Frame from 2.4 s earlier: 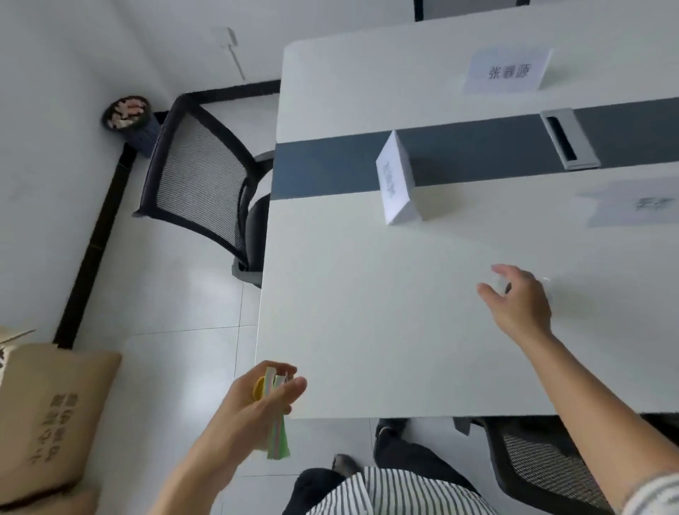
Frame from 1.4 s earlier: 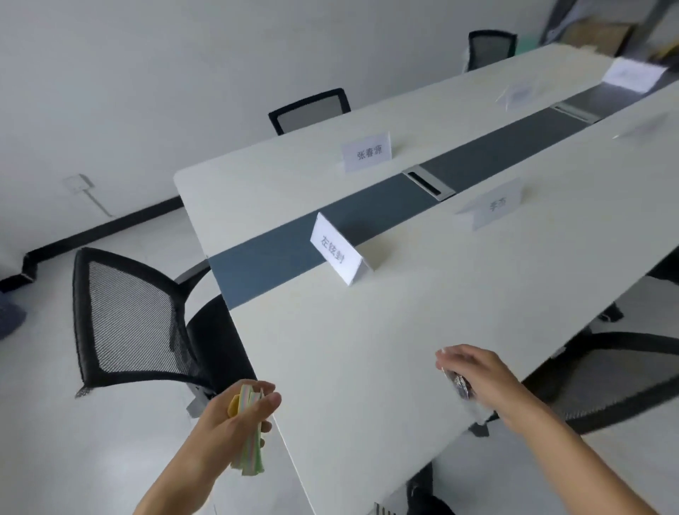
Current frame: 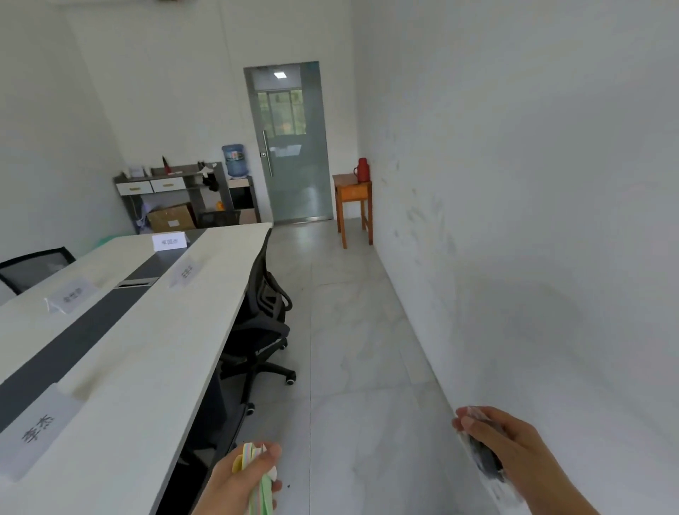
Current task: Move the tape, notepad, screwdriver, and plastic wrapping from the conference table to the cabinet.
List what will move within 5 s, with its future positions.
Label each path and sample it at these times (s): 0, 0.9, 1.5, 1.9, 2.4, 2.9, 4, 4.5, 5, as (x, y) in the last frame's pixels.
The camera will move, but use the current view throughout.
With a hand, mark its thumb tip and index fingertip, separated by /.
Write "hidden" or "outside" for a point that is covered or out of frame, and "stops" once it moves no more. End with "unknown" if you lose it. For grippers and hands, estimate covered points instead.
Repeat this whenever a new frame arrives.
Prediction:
stack of yellow and green sticky notes: (256, 480) (313, 247) (310, 210) (317, 187) (307, 181) (290, 173) (243, 169) (215, 172) (181, 175)
black tape roll in clear plastic wrapping: (487, 460) (398, 246) (369, 207) (366, 188) (346, 177) (323, 171) (266, 165) (238, 168) (200, 168)
left hand: (280, 456)/(280, 459) (322, 234)/(319, 244) (316, 202)/(314, 210) (323, 181)/(321, 187) (310, 174)/(308, 181) (294, 168)/(293, 173) (244, 164)/(243, 171) (216, 169)/(216, 173) (182, 171)/(181, 176)
right hand: (459, 426)/(453, 429) (389, 235)/(387, 240) (362, 200)/(360, 202) (362, 182)/(360, 183) (341, 173)/(340, 174) (319, 169)/(318, 169) (262, 165)/(261, 166) (233, 168)/(233, 169) (196, 169)/(195, 170)

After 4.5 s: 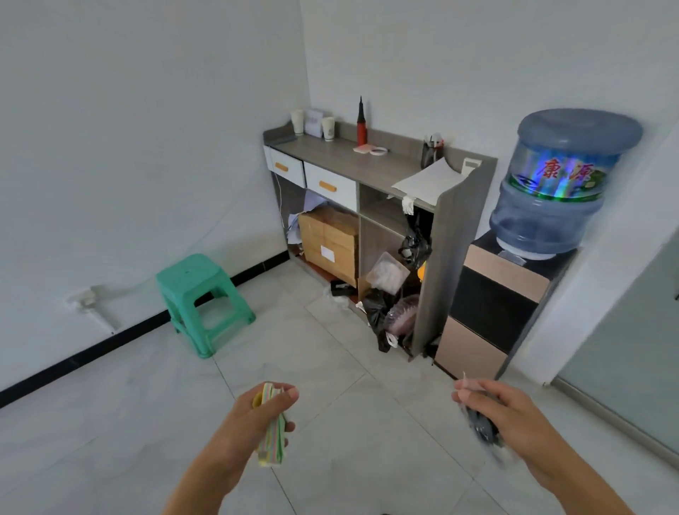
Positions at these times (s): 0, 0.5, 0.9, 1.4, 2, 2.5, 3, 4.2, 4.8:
stack of yellow and green sticky notes: (271, 425) (207, 271) (217, 198) (262, 152) (305, 134) (320, 135) (352, 136) (366, 144) (365, 143)
black tape roll in clear plastic wrapping: (484, 426) (329, 245) (306, 198) (330, 157) (361, 140) (375, 150) stops
left hand: (298, 397)/(297, 397) (222, 251)/(224, 263) (228, 186)/(229, 191) (272, 143)/(273, 150) (312, 120)/(315, 135) (328, 124)/(325, 138) (359, 129)/(359, 137) (356, 145)/(363, 142) (323, 136)/(318, 132)
right hand: (457, 390)/(450, 385) (314, 235)/(312, 235) (296, 188)/(296, 190) (323, 150)/(323, 152) (361, 130)/(359, 135) (369, 146)/(375, 149) (343, 136)/(343, 134) (362, 150)/(368, 144) (341, 154)/(347, 153)

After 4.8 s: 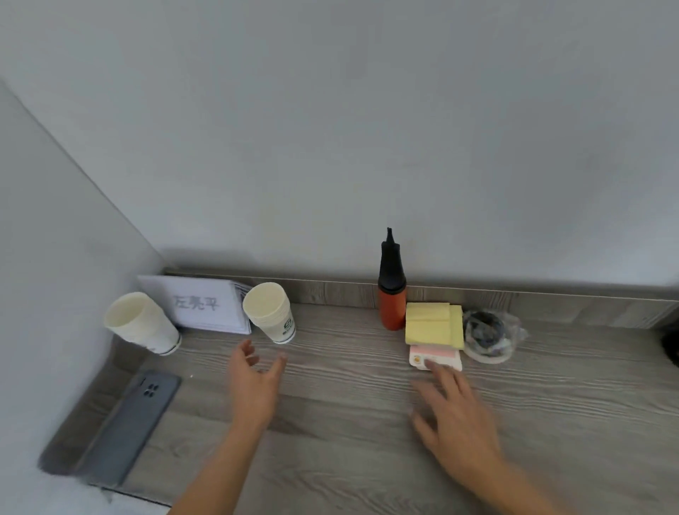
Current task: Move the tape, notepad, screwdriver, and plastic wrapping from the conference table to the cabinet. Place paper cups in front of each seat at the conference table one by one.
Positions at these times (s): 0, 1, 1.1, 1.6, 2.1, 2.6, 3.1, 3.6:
stack of white paper cups: (271, 312) (335, 409) (359, 505) outside outside hidden hidden hidden
left hand: (283, 355)/(252, 341) (349, 453)/(346, 368) outside/(382, 454) outside outside unknown
right hand: (411, 419)/(415, 391) (383, 490)/(387, 471) outside outside outside unknown

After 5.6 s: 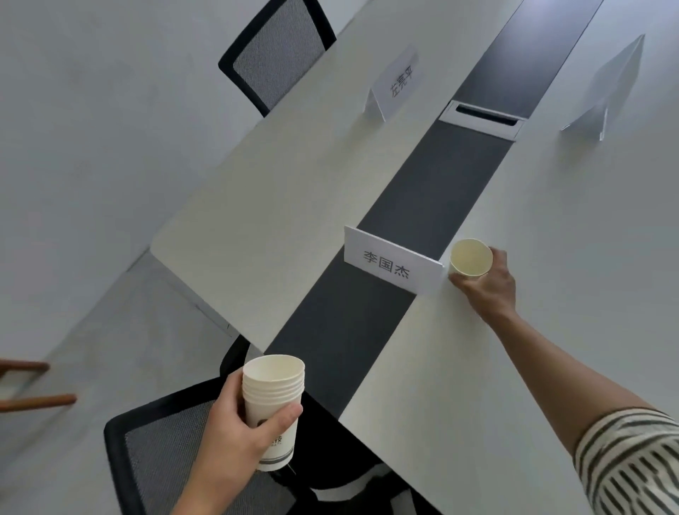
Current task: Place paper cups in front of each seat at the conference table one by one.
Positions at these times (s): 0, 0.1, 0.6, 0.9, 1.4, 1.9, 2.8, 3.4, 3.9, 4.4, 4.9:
stack of white paper cups: (274, 409) (274, 401) (278, 390) (260, 455) outside hidden hidden hidden outside outside outside
left hand: (309, 415)/(277, 372) (305, 410)/(278, 364) (314, 403)/(286, 352) (290, 499)/(273, 398) outside unknown
right hand: (451, 272)/(480, 253) (452, 276)/(479, 260) (470, 306)/(480, 290) (423, 397)/(422, 380) outside unknown

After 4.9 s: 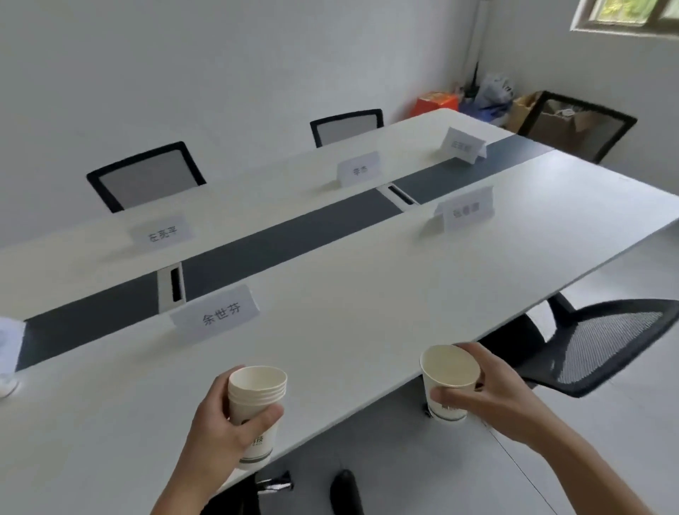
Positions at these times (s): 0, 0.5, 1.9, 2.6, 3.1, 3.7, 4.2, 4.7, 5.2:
stack of white paper cups: (256, 412) (207, 299) (254, 263) (440, 339) (652, 330) outside outside outside outside
white paper cup: (449, 381) (314, 267) (263, 275) stops
white paper cup: hidden hidden hidden (482, 321) outside outside outside outside outside
left hand: (283, 422)/(258, 373) (224, 293)/(208, 281) (270, 280)/(254, 246) (455, 369)/(466, 322) (661, 363)/(678, 316) outside outside outside outside
right hand: (434, 402)/(442, 359) (299, 272)/(308, 253) (270, 252)/(275, 255) (493, 338)/(491, 324) outside outside outside outside outside

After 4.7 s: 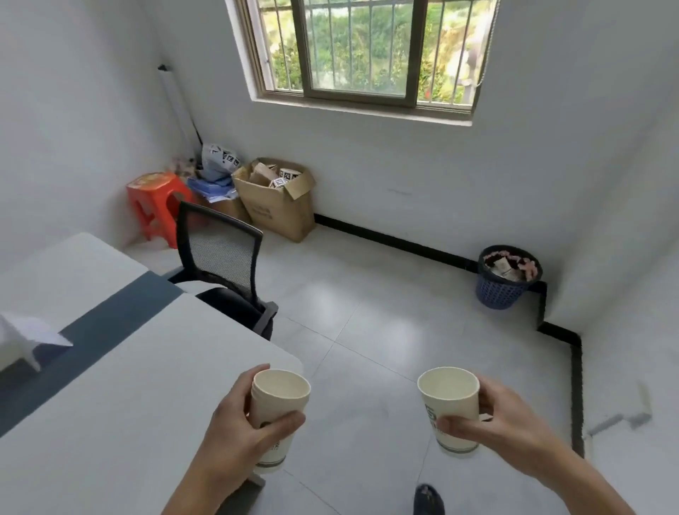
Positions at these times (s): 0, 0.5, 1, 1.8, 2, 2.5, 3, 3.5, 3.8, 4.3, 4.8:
stack of white paper cups: (277, 415) (221, 358) (69, 416) outside outside outside (136, 350) (301, 289) (338, 240) (329, 170) (296, 143)
white paper cup: (451, 408) (316, 281) (177, 315) outside outside outside outside hidden hidden hidden hidden
white paper cup: hidden hidden hidden hidden hidden hidden hidden (319, 261) (372, 212) (409, 166) (349, 132)
left hand: (304, 428)/(278, 369) (250, 343)/(200, 341) (98, 387)/(46, 408) outside outside outside (163, 364)/(126, 331) (324, 299)/(311, 274) (353, 246)/(339, 227) (342, 168)/(328, 166) (309, 138)/(290, 144)
right hand: (441, 433)/(440, 396) (315, 294)/(306, 282) (176, 328)/(171, 319) outside outside outside (167, 336)/(164, 339) (328, 269)/(314, 252) (374, 214)/(372, 211) (403, 162)/(406, 168) (344, 133)/(343, 130)

